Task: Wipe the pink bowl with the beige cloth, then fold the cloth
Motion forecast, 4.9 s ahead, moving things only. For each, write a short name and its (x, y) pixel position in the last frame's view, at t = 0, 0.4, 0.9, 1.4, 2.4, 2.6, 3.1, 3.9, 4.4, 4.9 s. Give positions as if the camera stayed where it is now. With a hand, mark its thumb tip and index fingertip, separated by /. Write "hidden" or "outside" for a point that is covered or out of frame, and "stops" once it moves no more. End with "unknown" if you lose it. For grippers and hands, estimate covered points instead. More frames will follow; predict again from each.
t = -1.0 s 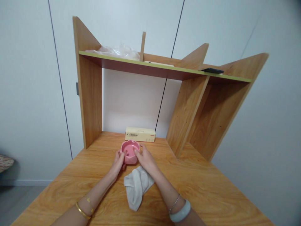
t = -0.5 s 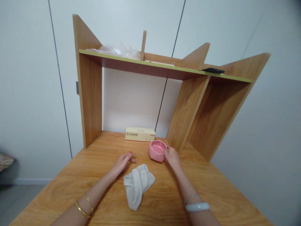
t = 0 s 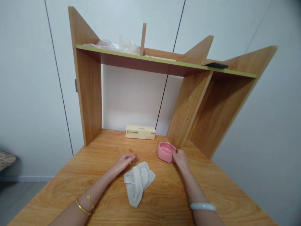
beige cloth: (138, 182) (138, 182) (143, 180) (156, 178) (160, 166) (160, 173) (159, 177) (159, 178) (161, 179) (159, 177)
right hand: (174, 151)/(172, 153) (157, 153)/(156, 151) (157, 167)/(156, 166) (178, 174)/(181, 175) (189, 172)/(186, 169) (192, 184)/(188, 180) (187, 178)/(184, 176) (184, 179)/(188, 182) (183, 181)/(189, 185) (176, 166)/(181, 164)

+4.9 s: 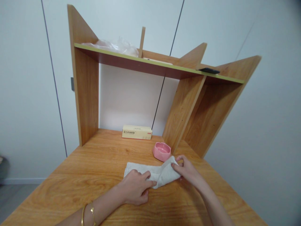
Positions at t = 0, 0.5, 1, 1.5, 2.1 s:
beige cloth: (155, 175) (135, 175) (137, 173) (152, 172) (171, 170)
left hand: (147, 194)/(156, 185) (124, 154)/(126, 155) (126, 158)/(127, 164) (127, 160)/(129, 165) (128, 160)/(130, 161)
right hand: (171, 165)/(175, 163) (132, 162)/(134, 155) (146, 161)/(147, 157) unknown

